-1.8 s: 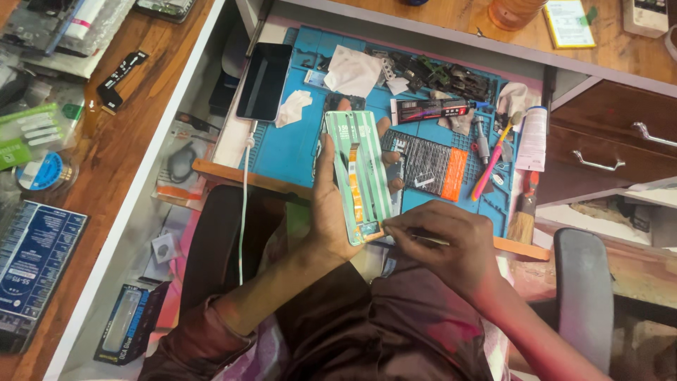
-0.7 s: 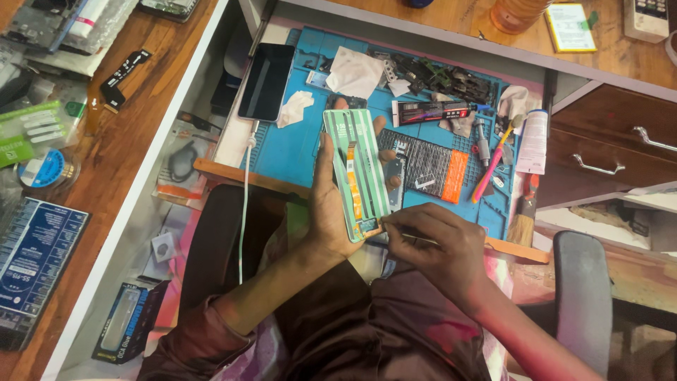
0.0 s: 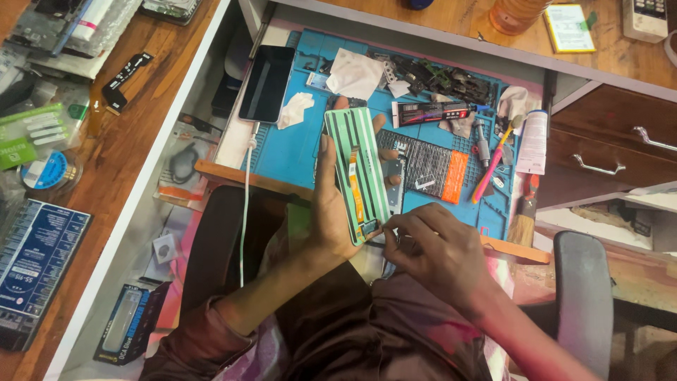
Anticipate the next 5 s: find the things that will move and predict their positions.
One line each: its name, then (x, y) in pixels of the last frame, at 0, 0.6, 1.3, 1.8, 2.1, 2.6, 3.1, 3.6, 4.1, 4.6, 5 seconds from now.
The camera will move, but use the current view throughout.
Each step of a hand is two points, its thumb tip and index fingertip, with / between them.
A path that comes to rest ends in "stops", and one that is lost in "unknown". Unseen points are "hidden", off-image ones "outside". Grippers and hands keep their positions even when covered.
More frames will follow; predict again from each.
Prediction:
replacement phone screen with green striped back: (358, 175) (366, 178) (377, 184) (378, 182) (384, 184) (411, 204) (413, 207) (414, 210) (417, 211) (391, 190) (361, 168)
left hand: (321, 139)/(343, 102) (332, 138)/(358, 103) (345, 140)/(381, 110) (341, 136)/(384, 103) (352, 139)/(395, 106) (397, 166)/(442, 136) (402, 170)/(445, 142) (405, 175)/(447, 146) (409, 177)/(454, 150) (362, 142)/(407, 115) (322, 122)/(357, 89)
right hand: (390, 233)/(393, 225) (408, 226)/(409, 211) (574, 166)/(580, 164) (643, 155)/(642, 161) (595, 149)/(597, 148) (475, 168)/(482, 154) (474, 172)/(477, 167) (469, 172)/(478, 170) (472, 170)/(483, 167) (457, 204)/(463, 195) (575, 170)/(558, 180)

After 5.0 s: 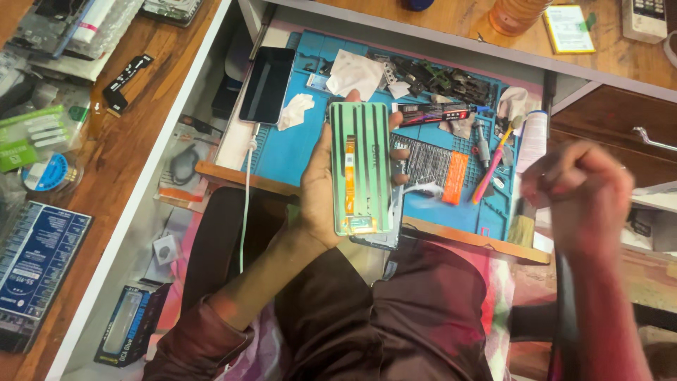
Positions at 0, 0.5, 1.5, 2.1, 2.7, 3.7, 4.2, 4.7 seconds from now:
replacement phone screen with green striped back: (362, 169) (374, 174) (366, 175) (413, 201) (521, 162) (452, 183) (518, 167) (556, 157)
blue phone chassis frame: (392, 217) (392, 217) (392, 217) (392, 217) (392, 217) (389, 180) (377, 165) (360, 165)
left hand: (322, 124)/(357, 91) (339, 129)/(372, 95) (310, 135)/(374, 119) (353, 149)/(395, 116) (363, 145)/(353, 145) (360, 143)/(380, 126) (330, 131)/(380, 115) (332, 139)/(386, 117)
right hand: (576, 171)/(559, 181) (474, 203)/(458, 183) (604, 169)/(620, 173) (466, 197)/(416, 201) (561, 182)/(506, 155) (491, 195)/(444, 184) (560, 187)/(506, 159) (549, 214)/(552, 152)

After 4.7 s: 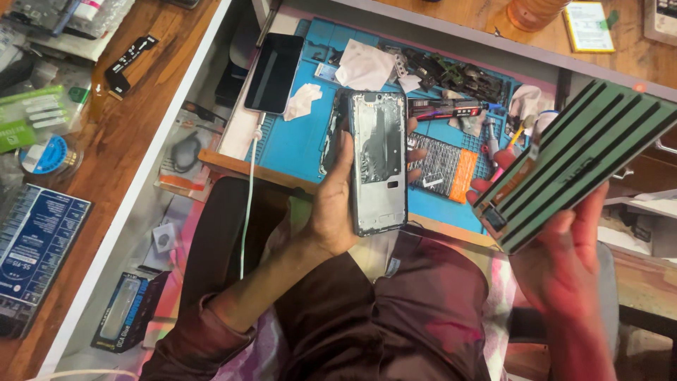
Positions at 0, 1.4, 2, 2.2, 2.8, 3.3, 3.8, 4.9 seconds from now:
replacement phone screen with green striped back: (571, 161) (439, 219) (439, 218) (439, 209) (414, 180) (402, 177) (393, 174) (394, 174)
blue phone chassis frame: (378, 163) (382, 165) (389, 175) (394, 182) (385, 178) (370, 178) (361, 173) (365, 173)
left hand: (340, 133)/(396, 113) (370, 164)/(384, 111) (397, 197)/(379, 109) (401, 208)/(377, 112) (403, 216)/(371, 117) (399, 222)/(370, 113) (393, 215)/(361, 108) (391, 214)/(366, 102)
right hand: (562, 219)/(567, 156) (430, 268)/(445, 194) (434, 268)/(444, 195) (436, 260)/(447, 186) (420, 250)/(424, 167) (412, 249)/(421, 159) (411, 245)/(421, 153) (410, 242)/(418, 153)

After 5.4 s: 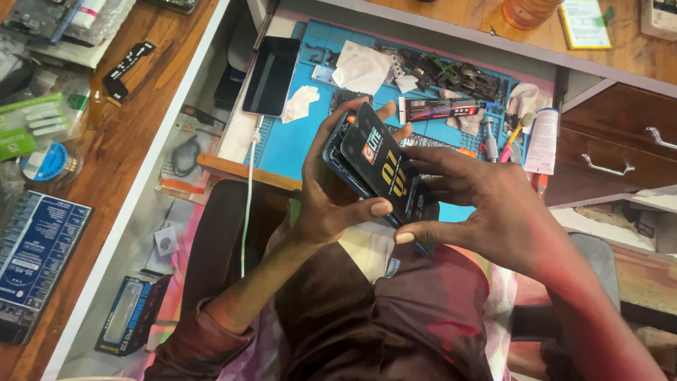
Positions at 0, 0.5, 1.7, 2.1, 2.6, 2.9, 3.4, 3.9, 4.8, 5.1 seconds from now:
replacement phone screen with green striped back: (388, 173) (384, 172) (402, 171) (406, 171) (404, 164) (394, 154) (400, 158) (399, 158) (418, 165) (423, 174)
blue phone chassis frame: (358, 171) (358, 173) (398, 175) (404, 174) (403, 166) (394, 156) (399, 160) (399, 159) (418, 164) (423, 170)
left hand: (386, 212)/(359, 100) (391, 217)/(362, 106) (394, 198)/(382, 102) (387, 163)/(389, 120) (362, 147)/(363, 101) (344, 139)/(345, 92) (348, 141)/(352, 97) (352, 143)/(353, 100) (370, 153)/(370, 142) (379, 163)/(379, 147)
right hand: (406, 241)/(409, 149) (403, 241)/(408, 154) (414, 223)/(430, 144) (411, 213)/(430, 138) (427, 215)/(453, 130) (475, 180)/(464, 159) (472, 177)/(460, 171) (469, 174)/(459, 167) (474, 167)/(471, 166) (452, 177)/(461, 157)

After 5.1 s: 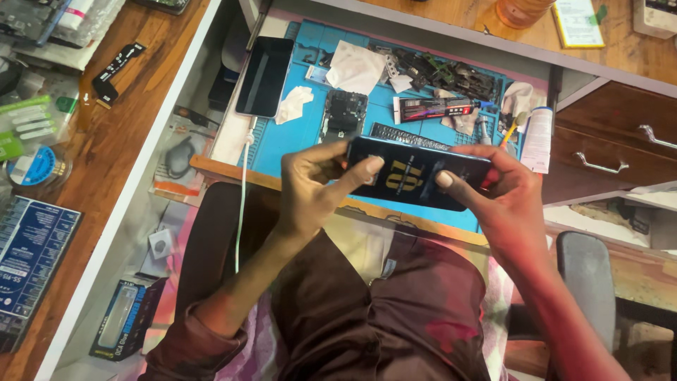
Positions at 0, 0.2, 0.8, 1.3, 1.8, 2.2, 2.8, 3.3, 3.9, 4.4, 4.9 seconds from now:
replacement phone screen with green striped back: (417, 175) (422, 176) (413, 193) (424, 170) (405, 180) (404, 178) (385, 193) (387, 195) (409, 193) (424, 198) (415, 185)
blue phone chassis frame: (417, 170) (423, 171) (415, 188) (424, 170) (405, 180) (404, 178) (385, 190) (388, 193) (411, 189) (424, 196) (415, 184)
left hand: (373, 164)/(373, 148) (379, 171)/(376, 139) (388, 199)/(391, 159) (392, 179)/(391, 166) (389, 174)/(387, 169) (386, 175)/(389, 166) (380, 175)/(374, 137) (383, 174)/(385, 152) (365, 158)/(367, 140) (386, 176)/(387, 152) (373, 167)/(372, 144)
right hand: (446, 177)/(455, 157) (447, 180)/(458, 168) (437, 204)/(437, 183) (444, 175)/(433, 177) (422, 184)/(415, 186) (423, 187)/(415, 184) (403, 210)/(405, 205) (404, 209)/(406, 203) (422, 198)/(425, 178) (439, 194)/(439, 179) (458, 175)/(450, 165)

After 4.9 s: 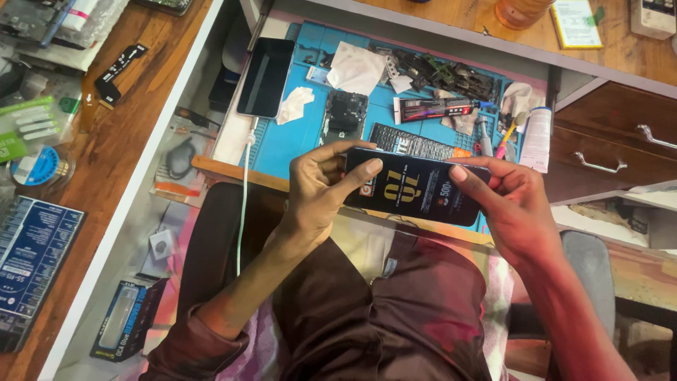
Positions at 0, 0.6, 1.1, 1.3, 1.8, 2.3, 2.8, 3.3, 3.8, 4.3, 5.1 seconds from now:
replacement phone screen with green striped back: (416, 186) (405, 171) (417, 166) (418, 166) hidden hidden hidden hidden hidden hidden hidden
blue phone chassis frame: (416, 185) (405, 171) (417, 166) (418, 166) (368, 194) (379, 210) (387, 217) (382, 214) stops
left hand: (375, 169)/(373, 146) (360, 158)/(357, 137) (389, 183)/(368, 121) (389, 184)/(369, 120) (312, 147)/(353, 115) (340, 156)/(381, 125) (359, 170)/(391, 139) (349, 173)/(376, 134) (353, 174)/(377, 135) (350, 175)/(370, 134) (349, 175)/(373, 139)
right hand: (458, 176)/(450, 167) (456, 182)/(476, 196) (459, 174)/(453, 149) (441, 187)/(452, 150) (398, 226)/(390, 206) (389, 215)/(395, 185) (390, 211)/(402, 195) (393, 208)/(410, 187) (386, 213)/(396, 192) (387, 213)/(394, 187) (384, 212)/(384, 191)

